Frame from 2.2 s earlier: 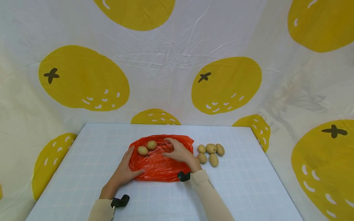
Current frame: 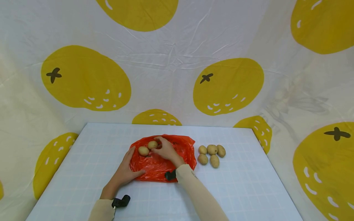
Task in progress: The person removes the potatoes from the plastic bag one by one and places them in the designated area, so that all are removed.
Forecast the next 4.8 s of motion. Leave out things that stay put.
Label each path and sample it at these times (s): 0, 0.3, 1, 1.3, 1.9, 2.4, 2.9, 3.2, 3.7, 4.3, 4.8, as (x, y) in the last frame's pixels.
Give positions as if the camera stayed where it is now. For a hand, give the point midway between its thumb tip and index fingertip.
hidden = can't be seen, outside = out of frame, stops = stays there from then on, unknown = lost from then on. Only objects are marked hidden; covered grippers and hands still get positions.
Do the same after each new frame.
small yellow potato: (153, 145) (152, 145) (153, 146) (153, 146) (153, 145) (153, 144) (155, 145) (158, 146) (162, 147) (165, 146) (171, 144)
right hand: (151, 145) (151, 145) (151, 147) (151, 147) (152, 145) (152, 145) (154, 146) (157, 146) (161, 147) (166, 148) (171, 145)

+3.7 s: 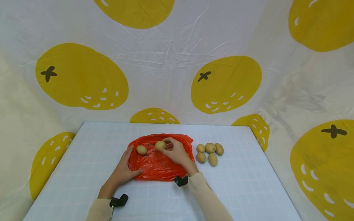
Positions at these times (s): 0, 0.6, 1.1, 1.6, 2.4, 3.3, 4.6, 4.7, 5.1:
small yellow potato: (160, 145) (164, 145) (169, 143) (178, 139) (197, 143) (222, 153) (221, 159) stops
right hand: (159, 146) (164, 147) (169, 144) (178, 141) (198, 145) (223, 155) (223, 159) (224, 159) (227, 152)

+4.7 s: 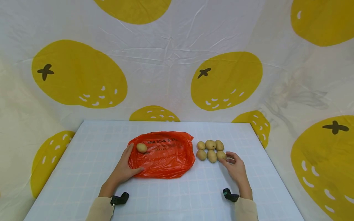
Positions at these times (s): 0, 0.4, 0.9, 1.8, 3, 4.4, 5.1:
right hand: (224, 157) (227, 150) (214, 138) (175, 129) (149, 142) (138, 150) (139, 150)

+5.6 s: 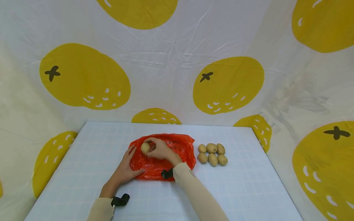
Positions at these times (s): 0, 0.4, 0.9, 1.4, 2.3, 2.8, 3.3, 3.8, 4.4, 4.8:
small yellow potato: (145, 148) (150, 148) (158, 142) (172, 133) (202, 134) (213, 137) (221, 141) (228, 148) (231, 152) (230, 152)
right hand: (143, 150) (147, 151) (155, 144) (170, 135) (201, 134) (213, 137) (222, 142) (228, 148) (231, 153) (230, 154)

